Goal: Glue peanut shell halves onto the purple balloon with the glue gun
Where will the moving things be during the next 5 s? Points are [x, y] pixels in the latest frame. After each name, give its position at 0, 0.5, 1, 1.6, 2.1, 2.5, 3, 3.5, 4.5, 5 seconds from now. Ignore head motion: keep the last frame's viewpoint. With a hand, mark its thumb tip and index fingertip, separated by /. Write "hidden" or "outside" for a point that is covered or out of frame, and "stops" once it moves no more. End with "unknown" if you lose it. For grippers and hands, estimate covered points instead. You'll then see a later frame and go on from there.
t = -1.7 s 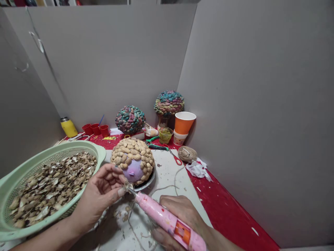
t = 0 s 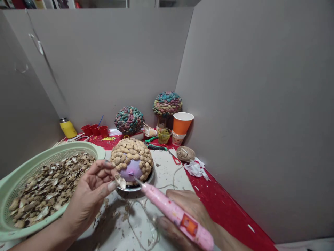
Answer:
pink hot glue gun: [175, 214] [175, 165] [176, 171] [173, 170] stops
peanut shell half: [121, 182] [107, 180] hidden hidden hidden hidden hidden hidden hidden hidden
left hand: [118, 182]/[111, 167] [99, 181]/[89, 169] [122, 175]/[125, 177] [139, 167]/[142, 173] [141, 168]/[142, 172] [141, 170]/[145, 174] [132, 139]/[133, 133] [134, 144]/[137, 137] [133, 145]/[135, 138] [132, 162]/[133, 141]
right hand: [161, 214]/[168, 222] [175, 173]/[179, 170] [167, 158]/[165, 154] [142, 146]/[134, 143] [142, 148]/[134, 144] [144, 149]/[135, 145] [147, 154]/[142, 148] [141, 167]/[135, 168] [144, 161]/[147, 143] [140, 166]/[141, 144]

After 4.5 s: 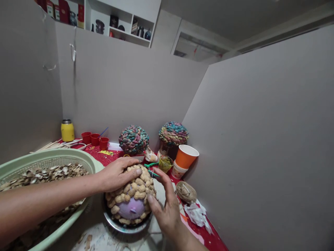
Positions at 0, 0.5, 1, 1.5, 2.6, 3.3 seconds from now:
left hand: [140, 171]/[142, 162] [137, 193]/[140, 166] [131, 194]/[141, 169] [132, 197]/[142, 169] [132, 197]/[142, 170] [150, 224]/[153, 198]
right hand: [150, 194]/[156, 172] [144, 199]/[150, 172] [145, 200]/[152, 172] [146, 199]/[152, 172] [152, 193]/[152, 174] [178, 235]/[156, 210]

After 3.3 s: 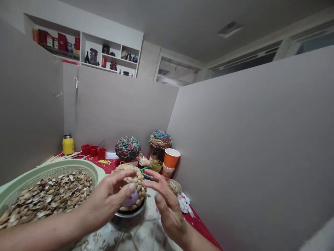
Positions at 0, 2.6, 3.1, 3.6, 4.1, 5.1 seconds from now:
pink hot glue gun: hidden [182, 189] [167, 193] [154, 199] [155, 199] [151, 203]
right hand: [155, 194]/[143, 185] [168, 192]/[161, 191] [154, 193]/[153, 195] [148, 198]/[149, 204] [150, 200]/[151, 204] [153, 204]/[153, 211]

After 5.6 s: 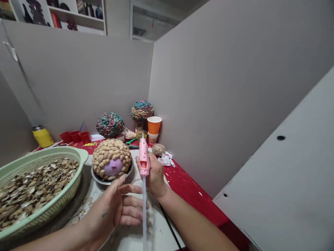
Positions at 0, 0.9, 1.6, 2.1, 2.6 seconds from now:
pink hot glue gun: [144, 158] [141, 171] [138, 175] [158, 153] [148, 154]
left hand: [127, 175]/[142, 192] [119, 183]/[117, 196] [111, 190]/[108, 202] [96, 182]/[89, 162] [98, 164]/[89, 154]
right hand: [139, 161]/[142, 165] [134, 182]/[127, 188] [130, 186]/[126, 189] [152, 152]/[145, 157] [139, 152]/[136, 151]

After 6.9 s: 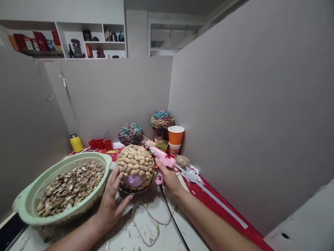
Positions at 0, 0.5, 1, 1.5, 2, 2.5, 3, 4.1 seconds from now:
pink hot glue gun: [163, 160] [168, 160] [176, 160] [182, 158] [178, 161] [175, 159] [179, 156] [191, 150]
purple balloon covered in peanut shells: [135, 167] [140, 163] [151, 149] [158, 145] [155, 146] [151, 145] [151, 147] [148, 137]
left hand: [127, 193]/[122, 176] [130, 196]/[128, 178] [150, 172]/[154, 152] [157, 167]/[143, 146] [151, 165]/[135, 155] [151, 163]/[137, 153] [147, 166]/[137, 159] [137, 158]/[139, 151]
right hand: [154, 161]/[153, 158] [160, 156]/[155, 153] [168, 150]/[160, 148] [175, 149]/[168, 146] [173, 151]/[167, 147] [170, 153]/[168, 147] [171, 152]/[170, 147] [178, 148]/[178, 139]

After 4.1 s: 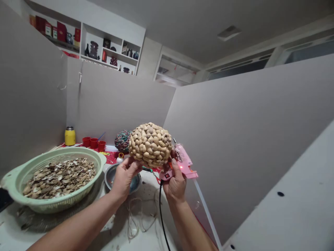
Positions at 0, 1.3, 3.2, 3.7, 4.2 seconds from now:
pink hot glue gun: [181, 163] [176, 137] [151, 171] [154, 172] [157, 172]
purple balloon covered in peanut shells: [150, 145] [151, 125] [155, 151] [161, 152] [165, 152]
left hand: [139, 160]/[140, 155] [140, 139]/[140, 138] [141, 160]/[140, 147] [129, 153]/[132, 154] [134, 154]/[133, 152]
right hand: [172, 159]/[172, 152] [172, 132]/[170, 127] [157, 154]/[150, 154] unknown

